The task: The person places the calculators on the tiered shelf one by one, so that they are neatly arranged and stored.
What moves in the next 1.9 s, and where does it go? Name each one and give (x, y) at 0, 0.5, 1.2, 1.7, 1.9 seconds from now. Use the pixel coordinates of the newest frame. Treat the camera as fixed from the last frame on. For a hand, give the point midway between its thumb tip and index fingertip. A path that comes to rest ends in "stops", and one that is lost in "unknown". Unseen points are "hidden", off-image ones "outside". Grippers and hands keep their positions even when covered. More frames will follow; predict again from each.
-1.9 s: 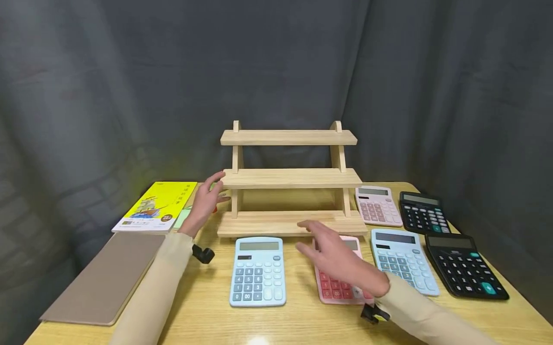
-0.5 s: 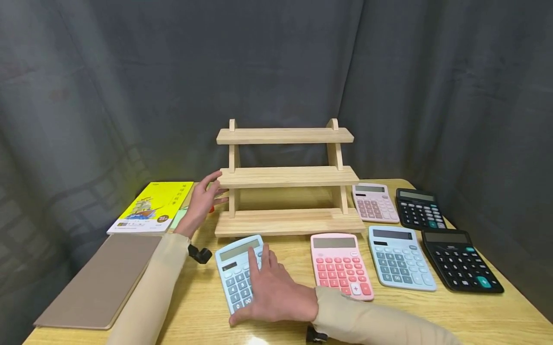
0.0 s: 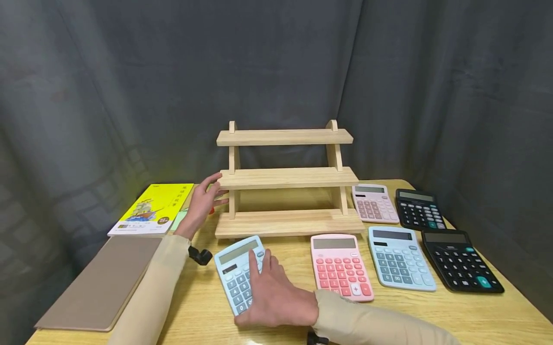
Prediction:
light blue calculator: (247, 275) (250, 272) (266, 230) (271, 170) (270, 151)
right hand: (245, 287) (256, 285) (273, 242) (273, 180) (271, 160)

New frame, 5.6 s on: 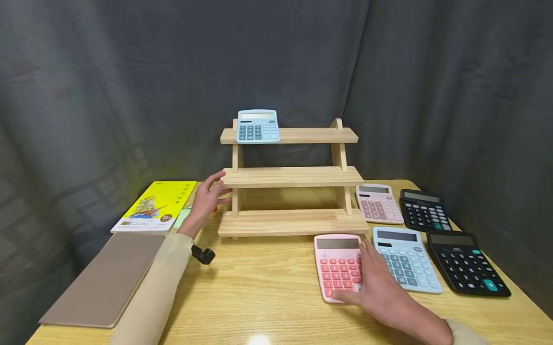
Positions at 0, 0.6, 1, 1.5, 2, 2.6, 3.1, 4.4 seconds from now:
pink calculator with bright pink keys: (343, 267) (336, 269) (332, 268) (331, 270) (333, 265) (342, 200) (334, 151) (320, 127)
right hand: (348, 267) (338, 279) (336, 281) (338, 282) (340, 276) (349, 209) (337, 158) (317, 132)

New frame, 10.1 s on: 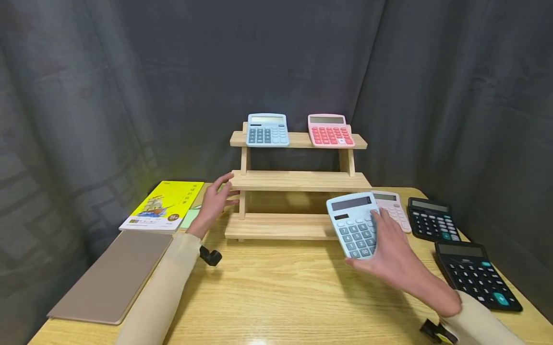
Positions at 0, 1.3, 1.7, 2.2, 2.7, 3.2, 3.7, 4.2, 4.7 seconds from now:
light blue calculator: (359, 226) (275, 174) (269, 172) stops
right hand: (364, 236) (274, 178) (268, 175) (264, 175) (270, 174) (297, 192) (360, 223) (441, 252) (479, 264)

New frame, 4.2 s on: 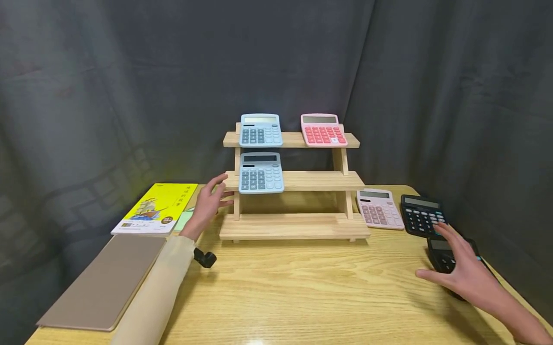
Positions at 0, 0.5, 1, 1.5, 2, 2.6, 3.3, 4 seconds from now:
black calculator with black keys: (462, 268) (462, 268) (462, 267) (440, 262) (416, 258) (411, 251) (368, 207) (330, 179)
right hand: (433, 247) (470, 258) (474, 269) (446, 263) (426, 263) (422, 256) (376, 214) (336, 183)

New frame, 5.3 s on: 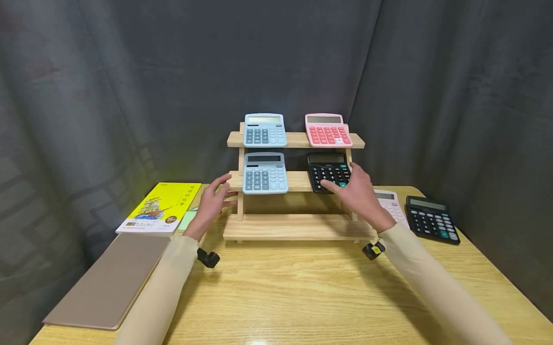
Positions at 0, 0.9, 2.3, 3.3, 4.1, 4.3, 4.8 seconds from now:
pale pink calculator: (388, 209) (384, 210) (382, 209) (393, 208) (373, 227) (351, 232) (303, 228)
right hand: (344, 172) (396, 217) (389, 218) (396, 215) (383, 238) (361, 243) (309, 237)

